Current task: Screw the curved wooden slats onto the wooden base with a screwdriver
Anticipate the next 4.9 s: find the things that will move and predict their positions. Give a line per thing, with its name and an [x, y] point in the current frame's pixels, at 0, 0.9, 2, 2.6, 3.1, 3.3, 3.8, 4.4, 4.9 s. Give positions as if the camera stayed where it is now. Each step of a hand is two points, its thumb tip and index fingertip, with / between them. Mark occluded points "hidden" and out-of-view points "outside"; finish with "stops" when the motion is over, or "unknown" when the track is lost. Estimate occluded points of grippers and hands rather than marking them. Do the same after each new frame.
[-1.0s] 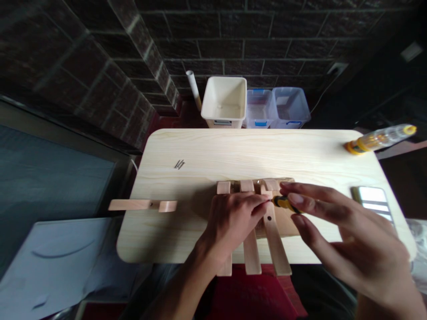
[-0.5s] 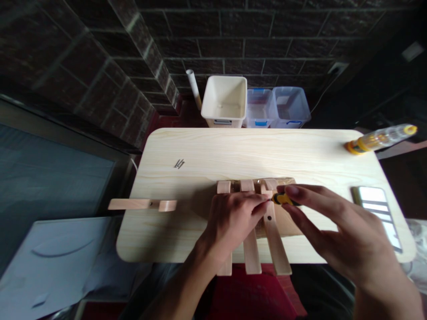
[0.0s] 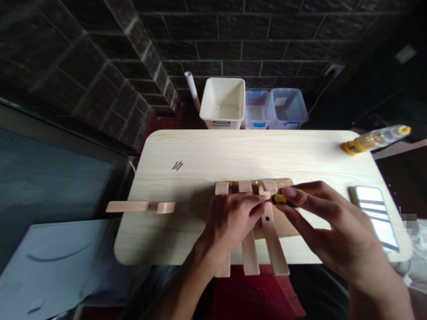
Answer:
yellow and black screwdriver: [281, 200] [280, 204] [279, 206] [285, 207] [286, 210] [291, 209] [294, 207] [285, 205] [282, 205]
right hand: [288, 211]/[284, 185] [291, 222]/[273, 201] [293, 222]/[282, 199] [288, 220]/[278, 197] [291, 224]/[279, 198] [293, 222]/[282, 200] [293, 216]/[287, 195] [299, 217]/[290, 193] [294, 219]/[284, 196]

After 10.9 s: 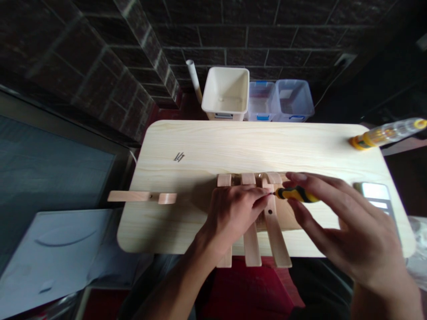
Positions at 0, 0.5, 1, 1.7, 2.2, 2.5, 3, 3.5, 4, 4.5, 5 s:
left hand: [268, 196]/[270, 194] [267, 196]/[269, 195] [269, 197]/[271, 194] [269, 198]/[271, 191] [269, 198]/[272, 190] [269, 198]/[271, 190] [271, 198]/[272, 191] [266, 197]/[271, 190] [258, 201]/[272, 188] [269, 200]/[271, 190] [270, 199]/[273, 189]
right hand: [296, 205]/[292, 178] [295, 206]/[296, 177] [293, 203]/[291, 177] [293, 202]/[298, 174] [296, 205]/[298, 180] [298, 204]/[297, 180] [292, 204]/[296, 181] [294, 206]/[299, 176] [294, 200]/[301, 169] [295, 202]/[300, 173] [296, 203]/[303, 173]

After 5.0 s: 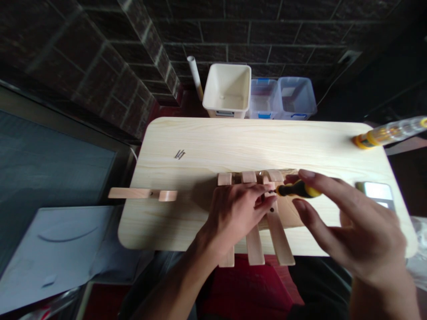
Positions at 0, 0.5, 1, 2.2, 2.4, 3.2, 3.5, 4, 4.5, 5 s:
right hand: [299, 202]/[307, 170] [294, 201]/[306, 173] [297, 204]/[301, 179] [296, 207]/[293, 180] [295, 204]/[298, 177] [291, 200]/[302, 179] [294, 205]/[304, 177] [294, 209]/[301, 182] [296, 206]/[305, 182] [295, 205]/[302, 182]

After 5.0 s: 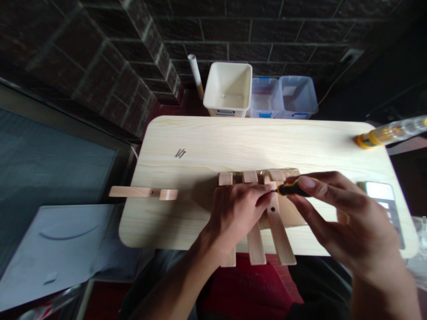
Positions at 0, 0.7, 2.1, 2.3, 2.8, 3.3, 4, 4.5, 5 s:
yellow and black screwdriver: [294, 188] [287, 189] [292, 187] [293, 188] [301, 191] [305, 193] [304, 191] [299, 193] [294, 195]
left hand: [270, 194]/[276, 189] [272, 193]/[272, 192] [268, 194]/[272, 195] [269, 195]/[270, 198] [269, 194]/[273, 192] [268, 194]/[273, 191] [267, 194]/[276, 195] stops
right hand: [296, 204]/[305, 181] [291, 206]/[292, 176] [296, 204]/[303, 174] [296, 206]/[304, 178] [304, 205]/[307, 182] [306, 211]/[301, 191] [307, 208]/[303, 187] [299, 210]/[294, 192] [304, 211]/[292, 189]

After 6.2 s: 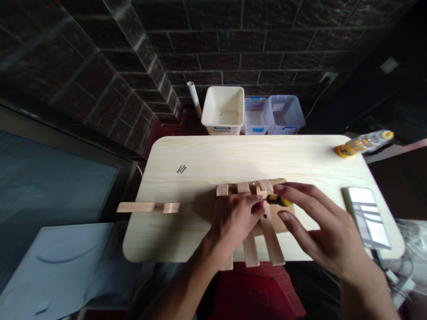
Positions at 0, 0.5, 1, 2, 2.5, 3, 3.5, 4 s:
right hand: [282, 215]/[273, 189] [288, 212]/[276, 192] [285, 208]/[275, 192] [291, 218]/[278, 204] [289, 217]/[282, 208] [294, 217]/[282, 200] [292, 215]/[283, 197] [289, 214]/[286, 196]

